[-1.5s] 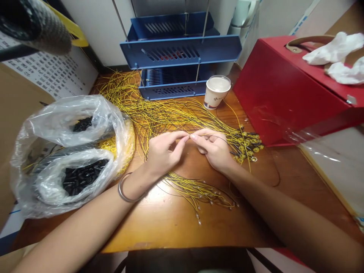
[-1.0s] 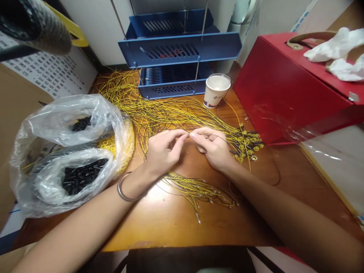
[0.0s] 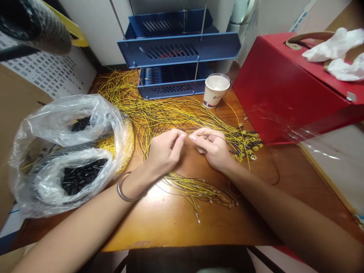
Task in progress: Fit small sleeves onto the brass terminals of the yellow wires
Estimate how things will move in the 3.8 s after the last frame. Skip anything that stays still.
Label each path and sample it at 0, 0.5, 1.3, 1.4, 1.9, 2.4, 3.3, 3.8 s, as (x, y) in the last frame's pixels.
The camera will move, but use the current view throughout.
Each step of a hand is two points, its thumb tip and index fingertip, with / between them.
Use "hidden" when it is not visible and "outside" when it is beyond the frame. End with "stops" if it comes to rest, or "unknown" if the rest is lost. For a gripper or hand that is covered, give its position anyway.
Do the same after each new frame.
left hand: (185, 136)/(184, 143) (185, 140)/(186, 128) (183, 140)/(190, 133) (182, 138)/(191, 131) (183, 140)/(184, 127) (184, 140)/(189, 135) (185, 140)/(185, 128) (183, 139)/(189, 135)

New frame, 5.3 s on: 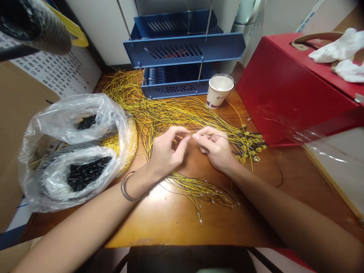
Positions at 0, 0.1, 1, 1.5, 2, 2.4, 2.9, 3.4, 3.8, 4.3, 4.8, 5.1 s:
left hand: (188, 139)/(189, 135) (187, 139)/(189, 136) (187, 138)/(190, 136) (186, 137)/(189, 134) (187, 137)/(187, 129) (184, 136)/(189, 133) (188, 138)/(188, 129) (183, 133)/(187, 129) (189, 137)/(189, 136) (187, 135)/(186, 138) (185, 132)/(183, 144) (187, 136)/(178, 149)

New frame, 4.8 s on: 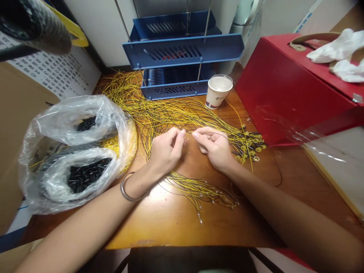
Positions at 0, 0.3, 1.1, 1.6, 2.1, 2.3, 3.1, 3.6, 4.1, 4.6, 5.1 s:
left hand: (185, 133)/(183, 145) (187, 136)/(178, 150) (184, 133)/(175, 146) (187, 138)/(184, 130) (188, 137)/(185, 134) (188, 137)/(185, 135) (187, 137)/(186, 136) (187, 138)/(186, 137) (187, 137)/(186, 136) stops

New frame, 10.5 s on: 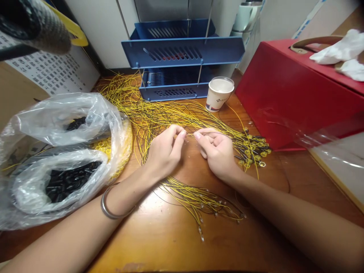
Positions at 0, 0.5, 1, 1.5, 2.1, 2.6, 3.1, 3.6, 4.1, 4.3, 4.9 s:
left hand: (185, 133)/(184, 138) (191, 139)/(191, 137) (187, 134)/(188, 137) (189, 139)/(191, 134) (186, 136)/(188, 128) (185, 137)/(190, 130) (186, 139)/(188, 130) (187, 139)/(190, 134) (182, 135)/(187, 130) (189, 141)/(190, 135) (187, 134)/(186, 141)

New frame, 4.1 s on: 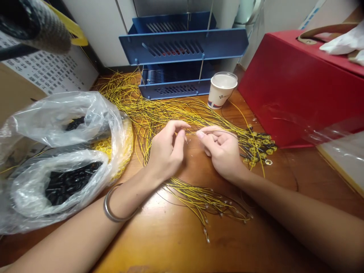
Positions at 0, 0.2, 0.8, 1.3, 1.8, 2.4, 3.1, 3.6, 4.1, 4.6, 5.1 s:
left hand: (185, 134)/(190, 128) (192, 140)/(192, 134) (189, 133)/(189, 139) (200, 142)/(187, 151) (206, 150)/(188, 158) (200, 146)/(182, 163) (208, 150)/(187, 158) (206, 150)/(184, 163) (201, 144)/(185, 160) (211, 154)/(186, 158) (203, 143)/(185, 160)
right hand: (197, 132)/(198, 136) (196, 133)/(198, 135) (196, 133)/(198, 136) (198, 138)/(200, 140) (198, 145)/(202, 149) (198, 145)/(202, 150) (197, 146)/(201, 150) (197, 144)/(203, 149) stops

